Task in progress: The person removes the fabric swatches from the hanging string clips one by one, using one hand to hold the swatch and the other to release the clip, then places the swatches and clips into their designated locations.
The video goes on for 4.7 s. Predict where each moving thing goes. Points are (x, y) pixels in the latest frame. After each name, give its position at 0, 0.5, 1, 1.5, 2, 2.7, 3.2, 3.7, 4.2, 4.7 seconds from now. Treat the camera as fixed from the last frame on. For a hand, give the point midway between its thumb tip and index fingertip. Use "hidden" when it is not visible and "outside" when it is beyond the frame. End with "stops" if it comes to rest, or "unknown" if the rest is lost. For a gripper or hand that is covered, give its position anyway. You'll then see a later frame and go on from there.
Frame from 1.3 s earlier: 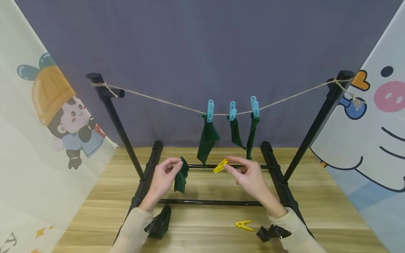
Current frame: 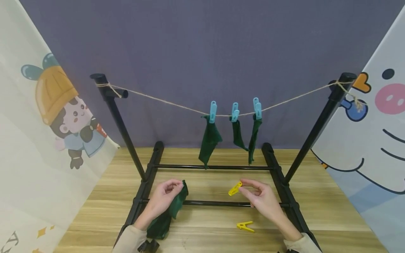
dark green fabric swatch: (178, 200) (174, 213) (172, 222) (171, 230) stops
yellow clothespin: (235, 188) (233, 201) (233, 212) (231, 221) stops
left hand: (184, 186) (183, 200) (182, 212) (181, 223) (180, 222) (177, 208) (176, 201) (178, 194) (177, 190) (177, 184)
right hand: (241, 187) (238, 200) (237, 213) (239, 223) (239, 223) (241, 211) (241, 203) (240, 195) (240, 188) (239, 180)

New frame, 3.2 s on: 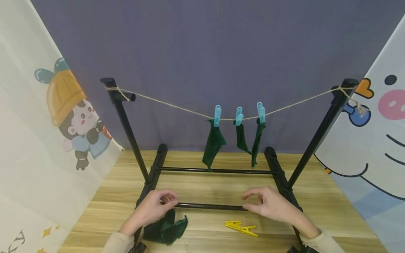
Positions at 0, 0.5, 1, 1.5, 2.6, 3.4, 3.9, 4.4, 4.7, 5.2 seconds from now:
left hand: (179, 203) (181, 197) (181, 192) (181, 186) (190, 167) (197, 157) (202, 152) (206, 144) (209, 140) (212, 130)
right hand: (244, 206) (243, 198) (243, 190) (242, 183) (235, 160) (229, 139) (226, 124) (223, 109) (223, 102) (220, 102)

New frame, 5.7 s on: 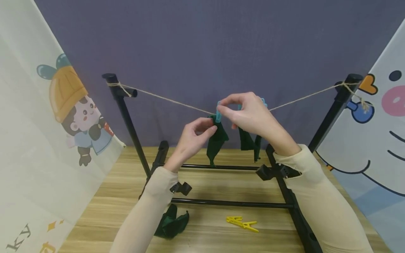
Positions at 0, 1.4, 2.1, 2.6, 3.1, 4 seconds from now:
large dark green fabric swatch: (216, 141) (213, 142) (211, 141) (208, 142) (204, 145) (200, 156)
light blue clothespin: (219, 113) (222, 114) (223, 110) (226, 105) (227, 105) (224, 123)
left hand: (217, 125) (216, 124) (214, 124) (211, 126) (206, 128) (203, 139)
right hand: (220, 107) (225, 107) (228, 103) (233, 99) (234, 100) (232, 122)

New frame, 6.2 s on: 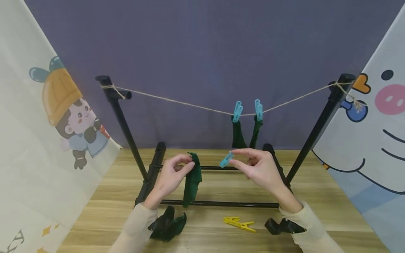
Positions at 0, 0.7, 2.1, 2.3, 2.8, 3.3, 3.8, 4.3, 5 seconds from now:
large dark green fabric swatch: (192, 179) (188, 191) (167, 210) (166, 212) (166, 223) stops
light blue clothespin: (226, 160) (232, 175) (250, 200) (251, 204) (254, 213) (253, 222) (252, 228) stops
left hand: (195, 163) (191, 176) (172, 193) (172, 196) (174, 210) (175, 217) (174, 214) (172, 207) (175, 200)
right hand: (233, 159) (238, 174) (255, 199) (256, 203) (259, 212) (260, 222) (261, 228) (258, 214) (257, 198)

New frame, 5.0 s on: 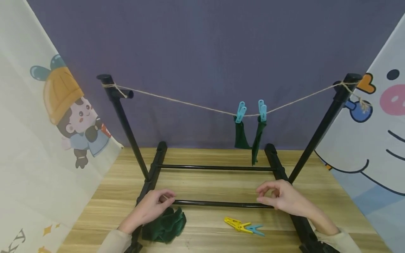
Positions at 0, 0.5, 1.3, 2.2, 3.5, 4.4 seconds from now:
left hand: (176, 200) (180, 195) (187, 188) (194, 177) (202, 158) (219, 144)
right hand: (259, 199) (261, 185) (268, 163) (268, 141) (264, 120) (253, 104)

